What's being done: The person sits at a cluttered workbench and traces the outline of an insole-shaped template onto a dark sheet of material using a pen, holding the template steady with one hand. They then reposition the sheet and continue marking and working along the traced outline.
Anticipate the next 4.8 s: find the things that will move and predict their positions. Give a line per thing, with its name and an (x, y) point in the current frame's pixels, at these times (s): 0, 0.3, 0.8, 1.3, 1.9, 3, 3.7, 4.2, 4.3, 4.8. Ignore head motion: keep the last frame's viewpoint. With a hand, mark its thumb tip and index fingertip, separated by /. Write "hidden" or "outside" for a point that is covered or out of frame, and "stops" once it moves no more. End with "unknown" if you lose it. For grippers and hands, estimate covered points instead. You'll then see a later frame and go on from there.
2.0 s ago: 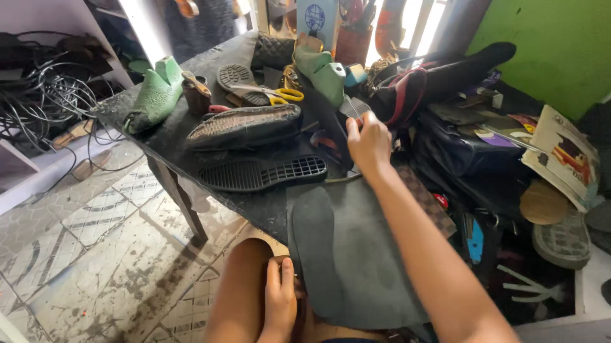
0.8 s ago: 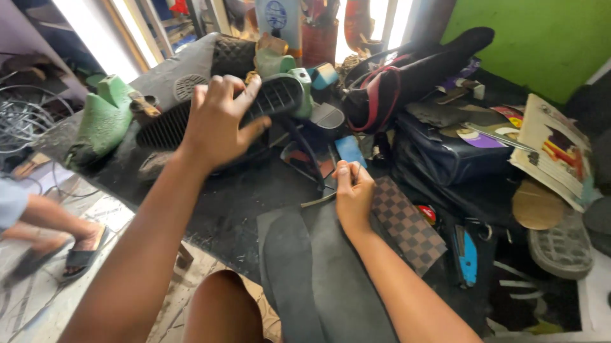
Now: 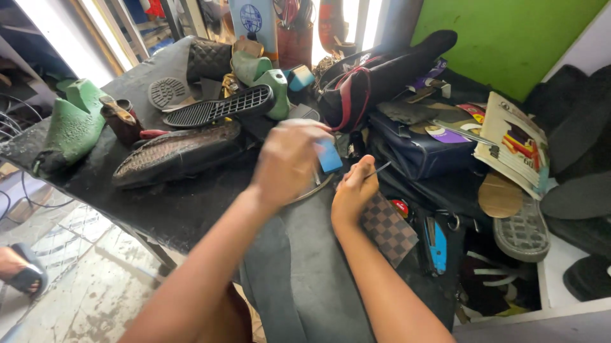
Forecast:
thin pen refill: (374, 171) (317, 163) (323, 164) (330, 166) (319, 160) (361, 161) (397, 274) (407, 273) (407, 274) (366, 247)
dark insole template: (272, 286) (272, 286) (272, 286) (272, 286) (272, 286) (268, 288) (284, 305) (299, 287) (302, 288) (303, 304)
dark grey sheet of material: (310, 281) (310, 281) (310, 281) (310, 281) (310, 281) (316, 288) (337, 296) (343, 284) stops
brown checkered leather piece: (387, 229) (393, 236) (384, 162) (178, 194) (171, 192) stops
left hand: (318, 146)/(323, 134) (392, 222)/(414, 211) (353, 176)/(358, 163) (162, 197)/(175, 176) (401, 222)/(387, 206) (267, 303)/(262, 293) (284, 321)/(260, 280) (276, 287)/(268, 262) (277, 283)/(269, 260) (309, 253)/(309, 229)
right hand: (366, 164)/(354, 175) (324, 168)/(328, 164) (320, 168)/(325, 166) (320, 171)/(323, 169) (321, 165)/(322, 170) (349, 150)/(343, 165) (381, 279)/(398, 275) (395, 277)/(408, 269) (395, 277)/(410, 270) (381, 273)/(370, 240)

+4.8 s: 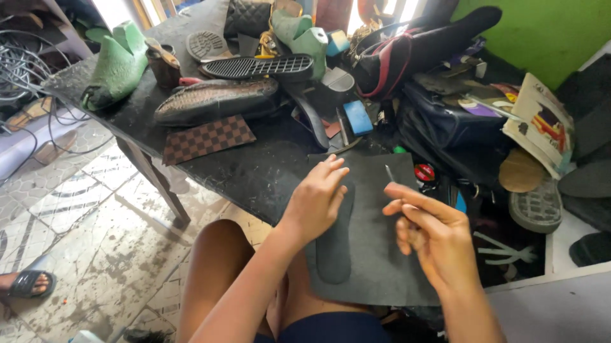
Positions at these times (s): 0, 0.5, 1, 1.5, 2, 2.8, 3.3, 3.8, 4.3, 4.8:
thin pen refill: (396, 188) (423, 153) (391, 141) (390, 144) (351, 165) (356, 161) (344, 164) (332, 167) stops
dark insole template: (334, 233) (340, 246) (338, 221) (339, 224) (331, 216) stops
left hand: (343, 190)/(345, 169) (351, 197)/(349, 173) (359, 204)/(346, 175) (342, 198)/(347, 178) (293, 198)/(290, 191) (321, 247)/(309, 243) (320, 248)/(309, 246) (314, 244)/(308, 246) stops
right hand: (409, 209)/(400, 182) (438, 147)/(417, 155) (384, 139)/(374, 143) (387, 140)/(381, 145) (338, 166)/(344, 162) (330, 172)/(346, 156) (310, 184)/(342, 154) (315, 182)/(345, 151) (315, 182)/(345, 149) (322, 169)/(347, 148)

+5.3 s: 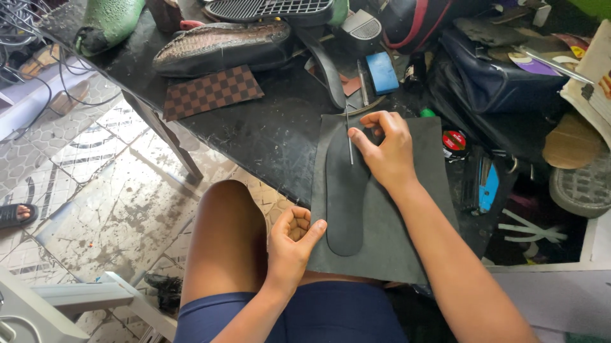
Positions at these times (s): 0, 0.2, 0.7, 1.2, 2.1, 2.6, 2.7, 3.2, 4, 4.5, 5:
left hand: (324, 222)/(313, 221) (324, 221)/(313, 219) (324, 223)/(313, 219) (308, 219)/(312, 223) (330, 251)/(327, 261) (336, 256)/(332, 254) (338, 256)/(331, 255) (337, 256)/(332, 259) (334, 253)/(335, 249) (332, 250)/(335, 248) (325, 230)/(315, 239)
right hand: (351, 133)/(364, 124) (343, 135)/(362, 117) (333, 153)/(358, 120) (333, 155)/(361, 122) (334, 153)/(360, 124) (334, 152)/(359, 124) (333, 152)/(359, 124) (334, 153)/(359, 125) (333, 154)/(359, 125) (332, 156)/(358, 127) (357, 126)/(374, 129)

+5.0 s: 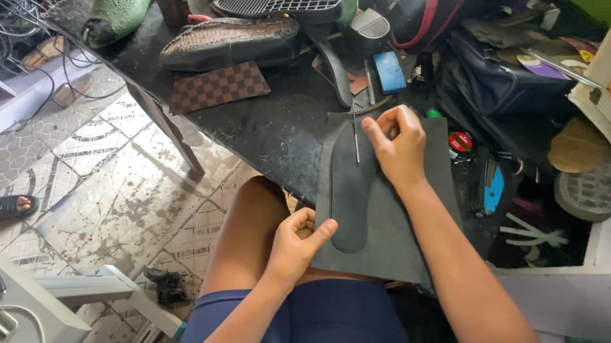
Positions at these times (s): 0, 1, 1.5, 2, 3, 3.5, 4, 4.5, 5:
thin pen refill: (355, 135) (355, 135) hidden hidden (408, 102) (410, 110) (405, 106) stops
left hand: (332, 222)/(322, 232) (313, 205)/(308, 214) (372, 149)/(377, 135) (362, 161)/(372, 149) (372, 189)/(375, 154) stops
right hand: (365, 120)/(382, 124) (364, 116)/(380, 130) (366, 132)/(374, 128) (375, 127)/(385, 121) (404, 98)/(396, 104) (394, 105)/(394, 106) (383, 116)/(387, 111) (375, 125)/(386, 114) (375, 126)/(387, 115)

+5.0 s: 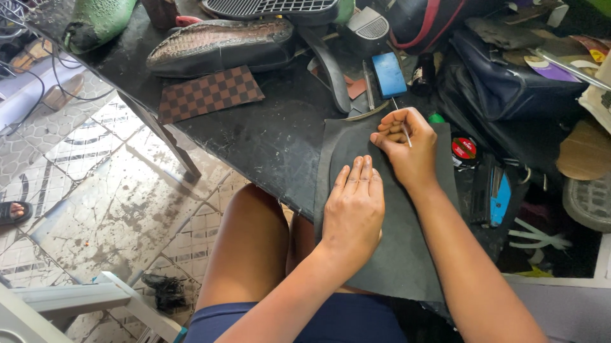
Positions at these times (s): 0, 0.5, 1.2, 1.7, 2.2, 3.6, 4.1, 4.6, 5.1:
dark insole template: (353, 191) (353, 191) (353, 191) (353, 191) (355, 216) (352, 214) stops
left hand: (367, 202)/(371, 168) (367, 202)/(371, 169) (366, 204)/(370, 170) (358, 195)/(369, 175) (329, 244)/(312, 230) (356, 277)/(326, 228) (355, 278)/(330, 230) (353, 279)/(336, 237) (352, 278)/(326, 230)
right hand: (372, 135)/(384, 124) (372, 136)/(385, 125) (371, 136)/(384, 126) (370, 135)/(385, 126) (363, 139)/(379, 134) (358, 139)/(374, 136) stops

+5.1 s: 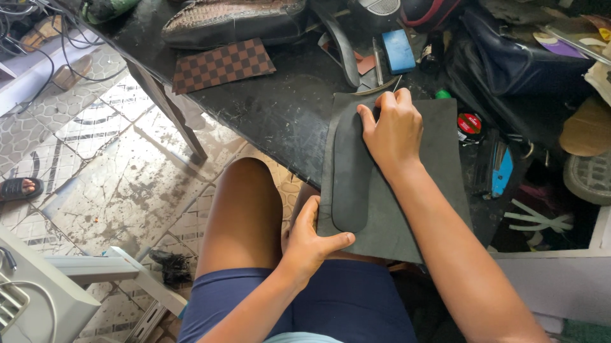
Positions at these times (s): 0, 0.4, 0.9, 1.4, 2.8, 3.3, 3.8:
left hand: (353, 239)/(329, 197) (352, 234)/(341, 206) (352, 237)/(341, 207) (344, 221)/(338, 213) (351, 218)/(334, 193) (319, 152)/(315, 120) (325, 152)/(333, 124)

